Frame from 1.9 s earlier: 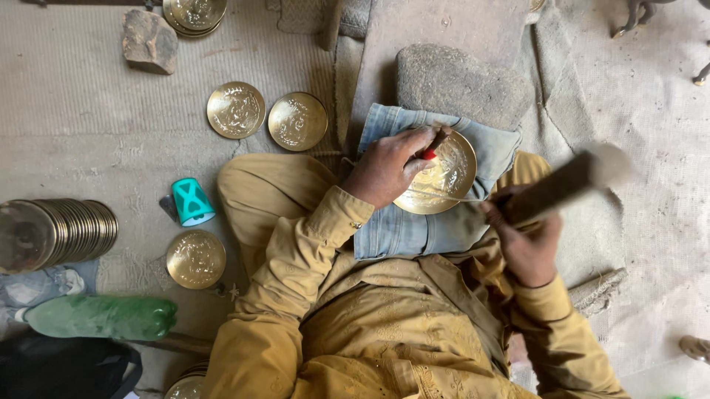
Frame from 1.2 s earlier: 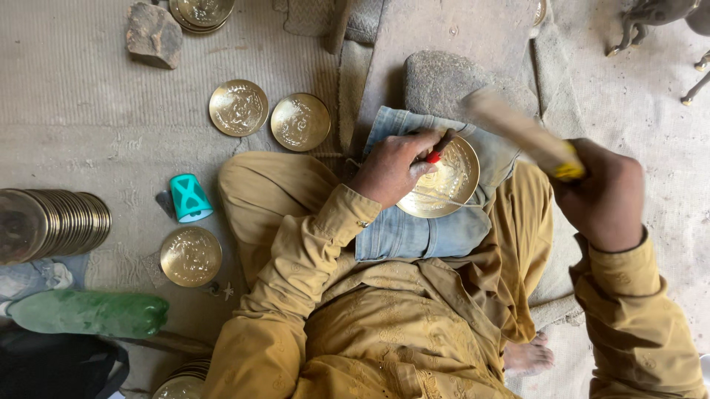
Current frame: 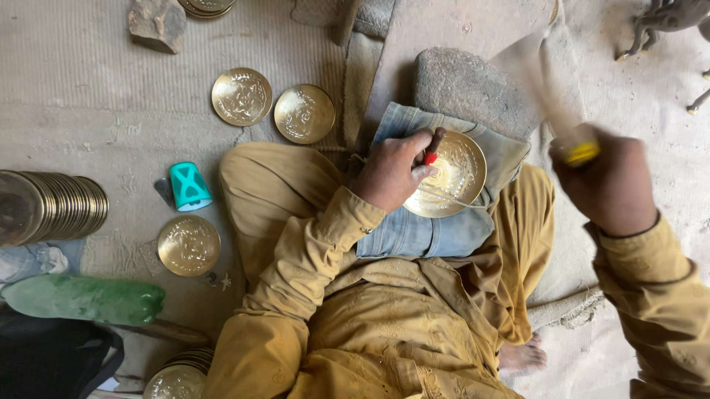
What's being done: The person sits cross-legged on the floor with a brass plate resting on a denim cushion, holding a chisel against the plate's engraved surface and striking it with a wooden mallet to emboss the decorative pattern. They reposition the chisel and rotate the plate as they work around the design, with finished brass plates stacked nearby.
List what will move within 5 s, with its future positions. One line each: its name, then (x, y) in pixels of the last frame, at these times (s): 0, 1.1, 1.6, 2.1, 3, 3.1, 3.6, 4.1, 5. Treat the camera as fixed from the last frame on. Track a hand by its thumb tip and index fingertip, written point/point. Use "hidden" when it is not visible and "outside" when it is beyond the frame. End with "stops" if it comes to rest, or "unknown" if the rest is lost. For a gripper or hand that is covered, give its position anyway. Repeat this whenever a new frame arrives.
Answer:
wooden mallet stick with yellow tape: (558, 111) (493, 129) (506, 93) (486, 112) (500, 137) (505, 157) (567, 229) (514, 224) (513, 219)
metal chisel with red band: (430, 157) (423, 158) (422, 162) (422, 161) (418, 160) (434, 163) (465, 182) (462, 188) (455, 184)
engraved brass plate: (443, 173) (443, 173) (443, 173) (443, 173) (437, 161) (437, 162) (431, 162) stops
left hand: (434, 169)/(429, 148) (434, 172)/(420, 160) (435, 178)/(421, 160) (431, 178)/(418, 166) (422, 172)/(425, 148) (440, 173)/(443, 149) (459, 194)/(496, 173) (453, 202)/(483, 188) (442, 198)/(471, 182)
right hand: (555, 153)/(558, 150) (552, 124)/(545, 123) (541, 115)/(548, 123) (532, 133)/(531, 139) (476, 162)/(495, 169) (479, 183)/(497, 178) (518, 233)/(527, 235) (513, 246)/(517, 245) (510, 241)/(514, 245)

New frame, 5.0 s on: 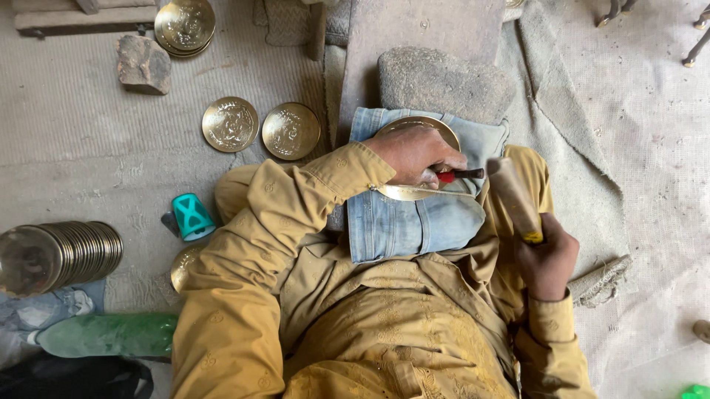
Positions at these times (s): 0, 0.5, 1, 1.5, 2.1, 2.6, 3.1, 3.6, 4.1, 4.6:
wooden mallet stick with yellow tape: (517, 203) (513, 203) (551, 203) (543, 203) (544, 204) (503, 197) (497, 139) (481, 107) (466, 125) (480, 110)
metal chisel with red band: (447, 176) (444, 178) (441, 177) (438, 181) (435, 182) (430, 179) (399, 143) (402, 143) stops
left hand: (437, 192)/(462, 173) (434, 193)/(460, 173) (430, 193)/(453, 174) (430, 193)/(445, 178) (425, 191)/(445, 177) (421, 190)/(438, 177) (407, 153)/(395, 118) (407, 151)/(405, 121) (409, 150)/(403, 122) (415, 158)/(408, 126)
right hand: (517, 226)/(521, 229) (516, 224)/(523, 226) (518, 218)/(525, 225) (517, 220)/(524, 222) (514, 216)/(521, 220) (502, 219)/(516, 218) (514, 172)/(539, 131) (526, 135)/(505, 107) (516, 134)/(507, 126) (520, 116)/(509, 119)

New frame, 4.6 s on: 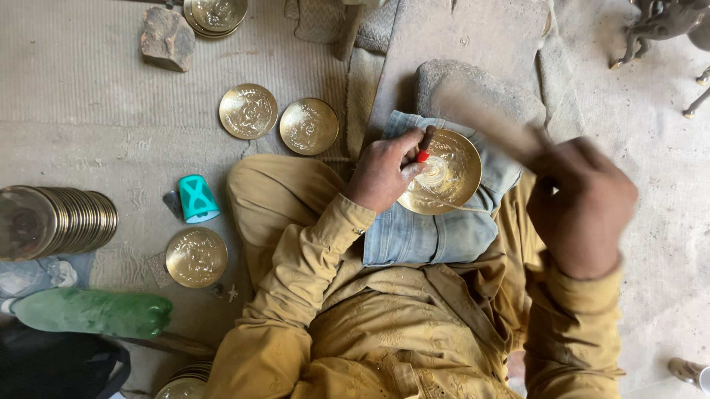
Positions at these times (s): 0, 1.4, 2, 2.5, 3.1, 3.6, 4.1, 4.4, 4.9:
wooden mallet stick with yellow tape: (505, 131) (487, 145) (488, 150) (549, 185) (533, 178) (473, 123) (478, 137) (471, 153) (490, 136)
metal chisel with red band: (423, 155) (429, 160) (429, 161) (443, 174) (432, 158) (418, 179) (419, 165) (403, 152) (438, 161)
engraved brass plate: (438, 172) (438, 172) (438, 172) (438, 172) (438, 172) (425, 163) (430, 167) (430, 168) (436, 166)
left hand: (430, 169)/(428, 137) (435, 172)/(428, 151) (433, 176)/(431, 152) (443, 189)/(465, 152) (438, 171)/(449, 140) (415, 186)/(431, 160) (422, 176)/(427, 154) (409, 161)/(408, 137) (444, 173)/(447, 136)
right hand: (544, 141)/(532, 143) (540, 166)/(519, 141) (530, 173)/(517, 153) (522, 218)/(551, 193) (504, 209)/(524, 192) (469, 152)/(489, 134) (472, 159)/(495, 149) (460, 187)/(479, 174) (479, 163)/(503, 144)

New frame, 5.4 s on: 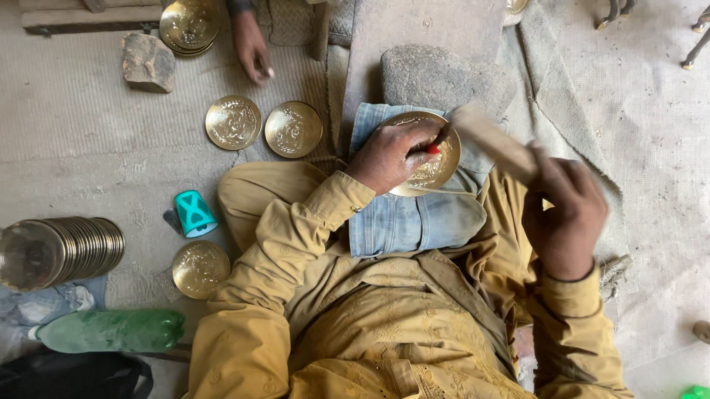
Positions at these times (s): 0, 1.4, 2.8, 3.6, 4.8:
wooden mallet stick with yellow tape: (505, 150) (537, 178) (544, 195) (502, 199) (530, 194)
metal chisel with red band: (434, 147) (442, 162) (440, 171) (435, 177) (424, 140)
left hand: (438, 160)/(443, 129) (435, 175)/(453, 153) (430, 187)/(457, 167) (421, 189)/(436, 174) (431, 148)/(434, 140)
right hand: (534, 172)/(536, 149) (529, 201)/(548, 185) (527, 212)/(534, 214) (512, 226)/(523, 202) (500, 203)/(521, 195)

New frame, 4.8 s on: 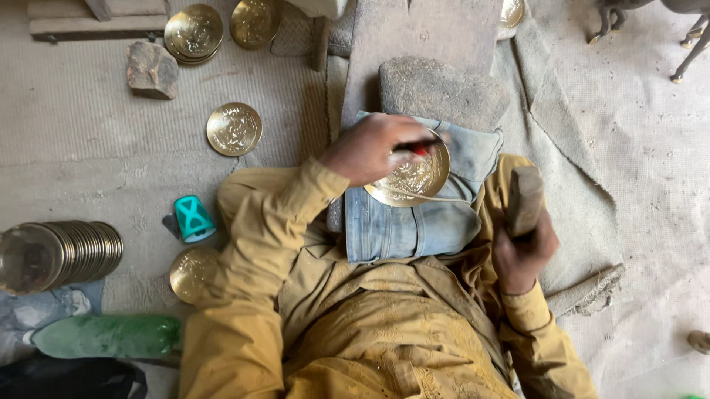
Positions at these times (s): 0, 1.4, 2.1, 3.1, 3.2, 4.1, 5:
wooden mallet stick with yellow tape: (525, 203) (488, 136) (482, 121) (473, 139) (455, 122) (528, 232) (489, 125)
metal chisel with red band: (420, 149) (405, 149) (406, 150) (405, 159) (404, 158) (377, 153) (408, 151)
engraved brass plate: (406, 165) (406, 165) (406, 165) (406, 165) (406, 165) (416, 166) (425, 164)
left hand: (428, 156)/(431, 149) (414, 156)/(404, 143) (420, 161)/(406, 145) (416, 166)/(403, 158) (415, 167)/(401, 156) (380, 155)/(376, 140) (416, 161)/(412, 132)
right hand: (496, 211)/(516, 203) (534, 136)/(498, 123) (518, 119)/(483, 109) (500, 134)/(451, 113) (497, 124)/(460, 103) (439, 218)/(459, 205) (512, 152)/(517, 125)

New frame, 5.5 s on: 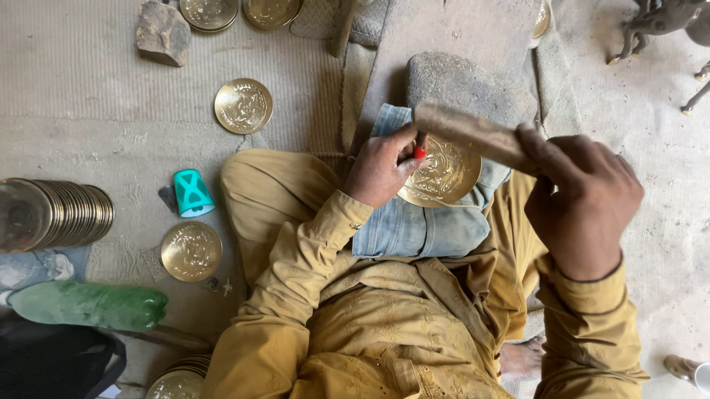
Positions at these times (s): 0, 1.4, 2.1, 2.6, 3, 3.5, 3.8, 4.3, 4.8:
wooden mallet stick with yellow tape: (494, 141) (494, 111) (489, 98) (526, 174) (541, 186) (521, 191) (561, 206) (503, 165) (489, 123)
metal chisel with red band: (419, 152) (417, 157) (413, 153) (454, 163) (457, 173) (457, 179) (457, 182) (442, 136) (441, 157)
engraved brass plate: (437, 165) (437, 165) (430, 159) (424, 164) (424, 164) (424, 164) (424, 164) (424, 164) (417, 155)
left hand: (428, 163)/(431, 125) (429, 172)/(418, 147) (428, 165)/(420, 148) (453, 179)/(469, 132) (457, 183)/(479, 155) (451, 194)/(463, 173) (450, 200)/(480, 171) (444, 155)/(459, 109) (447, 174)/(450, 147)
right hand: (548, 158)/(524, 137) (532, 138)/(510, 127) (475, 130)/(500, 119) (520, 208)/(551, 174) (549, 215)/(560, 188) (539, 225)/(550, 200) (533, 230)/(544, 222) (470, 202)/(494, 187) (466, 159)/(488, 146)

